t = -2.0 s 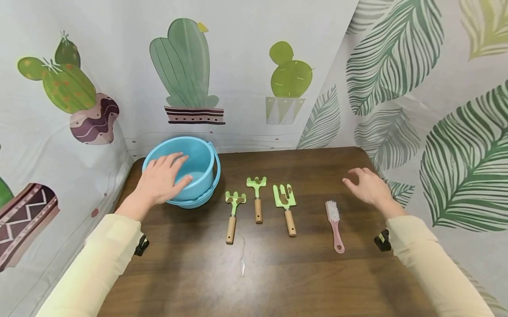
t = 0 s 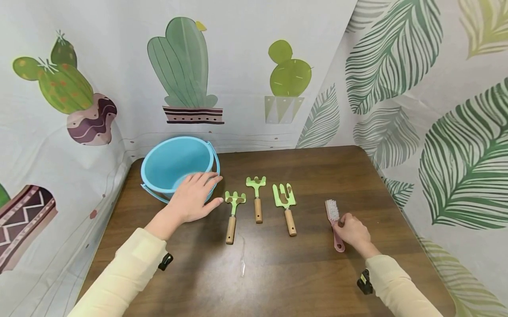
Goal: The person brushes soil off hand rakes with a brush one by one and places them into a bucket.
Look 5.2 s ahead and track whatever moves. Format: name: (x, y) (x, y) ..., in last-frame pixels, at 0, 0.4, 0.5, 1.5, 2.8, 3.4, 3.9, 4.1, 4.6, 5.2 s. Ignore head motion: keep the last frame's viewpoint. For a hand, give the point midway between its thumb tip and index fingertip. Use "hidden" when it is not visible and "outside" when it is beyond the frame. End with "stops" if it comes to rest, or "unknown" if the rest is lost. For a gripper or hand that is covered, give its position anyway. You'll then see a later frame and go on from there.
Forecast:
pink scrub brush: (334, 224) (335, 224) (335, 224) (334, 223) (338, 216) (337, 214) (334, 214) (333, 215) (333, 215) (333, 205)
left hand: (223, 189) (229, 193) (230, 194) (231, 202) (232, 207) (233, 208) (232, 211) (231, 212) (232, 214) (232, 217)
right hand: (342, 225) (340, 228) (341, 228) (342, 229) (345, 224) (346, 220) (341, 220) (339, 223) (340, 223) (340, 210)

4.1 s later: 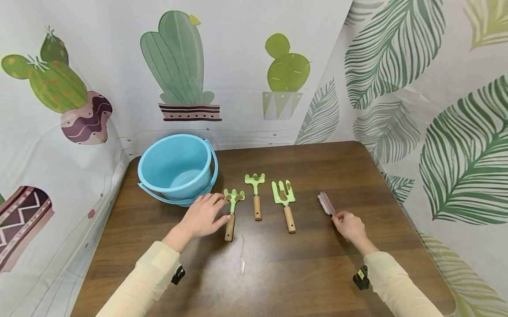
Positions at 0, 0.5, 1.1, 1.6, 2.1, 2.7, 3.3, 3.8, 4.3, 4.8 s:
pink scrub brush: (333, 212) (333, 212) (332, 202) (331, 199) (329, 197) (326, 195) (325, 196) (323, 197) stops
left hand: (230, 210) (230, 213) (231, 215) (232, 217) (233, 219) (234, 222) (231, 223) (229, 221) (226, 220) (224, 220)
right hand: (339, 220) (339, 220) (340, 207) (339, 204) (336, 202) (333, 201) (332, 201) (330, 201) stops

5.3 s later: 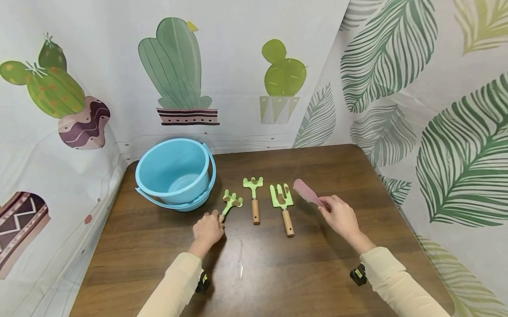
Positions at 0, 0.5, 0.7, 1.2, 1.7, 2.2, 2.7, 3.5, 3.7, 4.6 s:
pink scrub brush: (316, 199) (310, 198) (308, 198) (301, 197) (291, 196) (280, 197) (271, 199) (265, 200) stops
green hand rake with wooden handle: (223, 214) (227, 211) (228, 210) (232, 210) (238, 210) (242, 211) (246, 211) stops
left hand: (221, 223) (224, 218) (225, 218) (229, 218) (233, 219) (238, 220) (242, 221) stops
right hand: (322, 204) (317, 204) (315, 203) (308, 203) (298, 202) (287, 203) (277, 204) stops

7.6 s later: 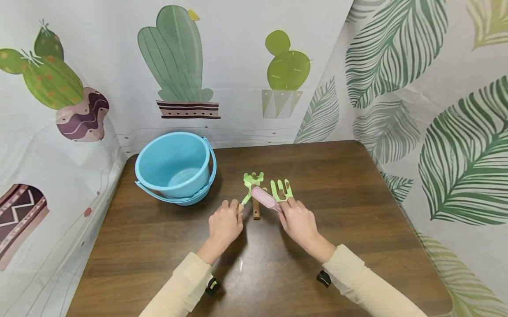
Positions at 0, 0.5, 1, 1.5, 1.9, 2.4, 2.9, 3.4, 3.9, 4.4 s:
right hand: (282, 209) (283, 210) (274, 204) (275, 204) (279, 206) (283, 210) (276, 203) (274, 201) (278, 205) (284, 209)

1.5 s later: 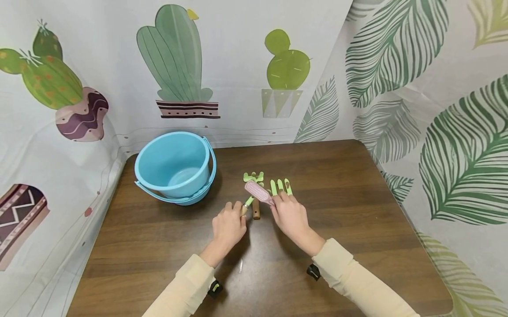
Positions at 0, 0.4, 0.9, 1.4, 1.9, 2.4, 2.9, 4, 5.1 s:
right hand: (274, 204) (278, 206) (283, 209) (276, 203) (273, 200) (278, 205) (283, 209) (277, 204) (280, 206)

